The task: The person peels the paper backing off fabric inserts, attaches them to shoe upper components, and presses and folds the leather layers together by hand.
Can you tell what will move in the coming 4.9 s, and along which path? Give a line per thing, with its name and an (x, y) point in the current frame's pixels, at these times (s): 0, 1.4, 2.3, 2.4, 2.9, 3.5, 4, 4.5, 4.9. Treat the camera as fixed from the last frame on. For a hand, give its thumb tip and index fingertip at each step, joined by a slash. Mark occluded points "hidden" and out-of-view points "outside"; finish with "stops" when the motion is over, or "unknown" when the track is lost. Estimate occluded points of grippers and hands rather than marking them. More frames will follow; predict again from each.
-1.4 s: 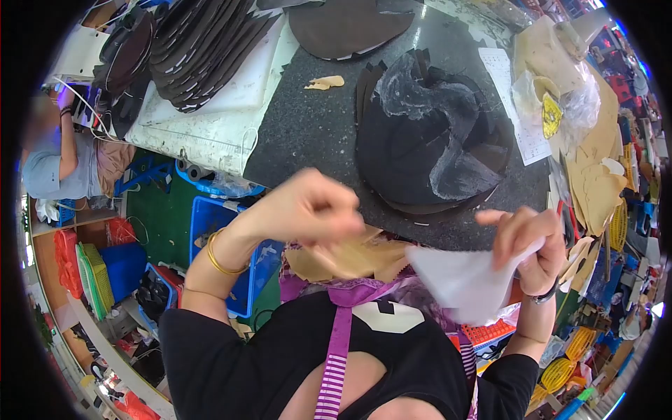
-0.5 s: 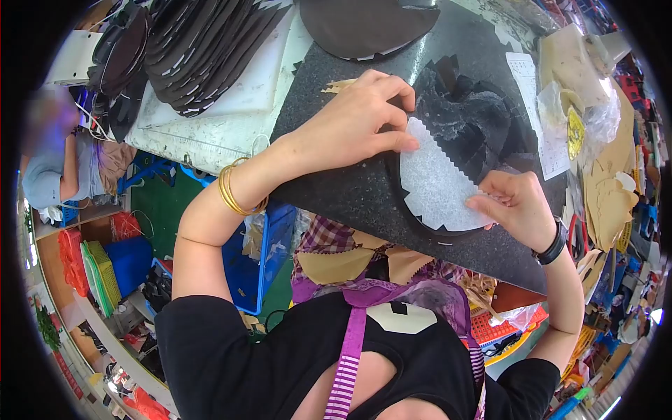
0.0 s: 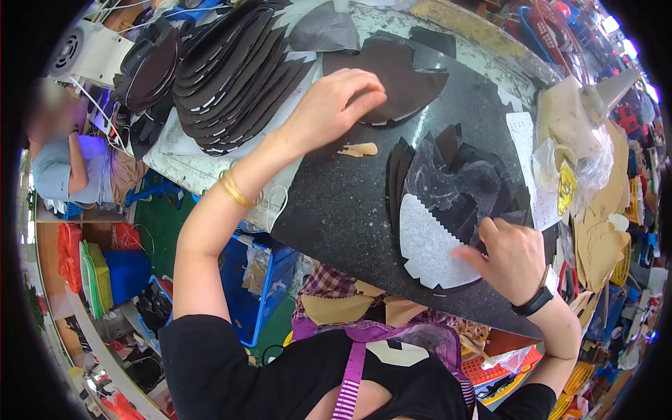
white serrated fabric insert: (433, 249) (462, 289) stops
brown leather piece with glossy back: (323, 30) (480, 176) (508, 223) (515, 222) (517, 211) (534, 222) (527, 253) (464, 269) (474, 267)
left hand: (384, 109)/(375, 98) (453, 78)/(476, 113) (503, 191)/(490, 205) (505, 187)/(495, 202) (511, 176)/(511, 181) (515, 198)/(517, 204) (522, 144)/(515, 179) (471, 203)/(464, 203) (494, 210)/(488, 226)
right hand: (466, 242)/(488, 237) (515, 134)/(507, 97) (517, 223)/(521, 188) (523, 215)/(527, 184) (530, 187)/(526, 167) (541, 185)/(543, 168) (535, 172)/(532, 161) (510, 223)/(510, 196) (510, 219)/(505, 202)

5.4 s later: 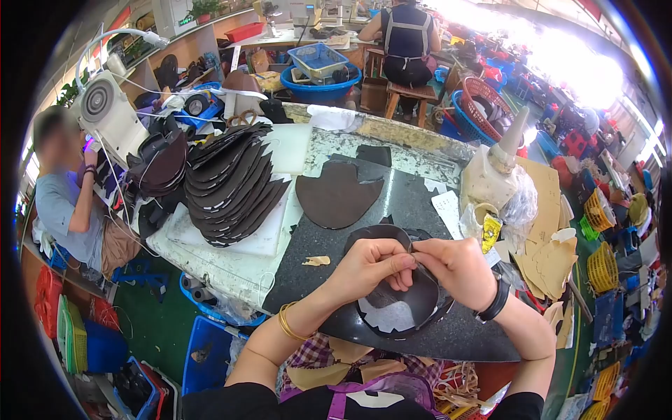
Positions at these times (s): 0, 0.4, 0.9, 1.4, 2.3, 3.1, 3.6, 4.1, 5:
brown leather piece with glossy back: (399, 289) (408, 289) (422, 259) (435, 273) (388, 326) (428, 315) (387, 334) (388, 289) (403, 291)
left hand: (409, 255)/(411, 268) (411, 255)/(415, 271) (430, 280)/(430, 278) (341, 378)/(354, 357) (382, 283)/(422, 298) (401, 228)/(441, 246) (360, 310)/(370, 302) (372, 237)/(360, 244) (393, 322)/(396, 290)
right hand: (419, 254)/(416, 248) (418, 248)/(416, 247) (422, 228)/(431, 229) (432, 253)/(435, 245) (435, 294)/(421, 290) (475, 244)/(444, 242) (430, 322)/(422, 313) (423, 285)/(420, 290) (421, 275)/(414, 280)

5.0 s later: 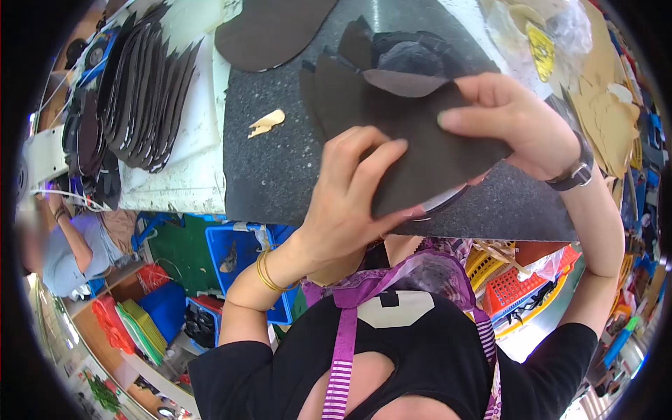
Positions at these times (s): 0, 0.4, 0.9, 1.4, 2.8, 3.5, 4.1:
brown leather piece with glossy back: (415, 142) (404, 133) (389, 126) (408, 135) (407, 126) (472, 126) hidden
flat brown leather shoe upper: (271, 29) (271, 29) (271, 29) (271, 29) (271, 29) (320, 195) (403, 75)
stack of dark leather shoe uppers: (404, 100) (404, 100) (404, 100) (404, 100) (404, 100) (465, 121) (431, 70)
left hand: (405, 204)/(400, 152) (392, 216)/(401, 202) (399, 226)/(409, 200) (345, 169)/(372, 155) (282, 22)/(279, 3) (398, 60)/(422, 23) (380, 87)/outside
right hand: (446, 122)/(432, 129) (481, 135)/(481, 139) (457, 196)/(459, 145) (437, 210)/(419, 172) (387, 77)/(395, 14) (412, 78)/(408, 40) (473, 135)/(502, 39)

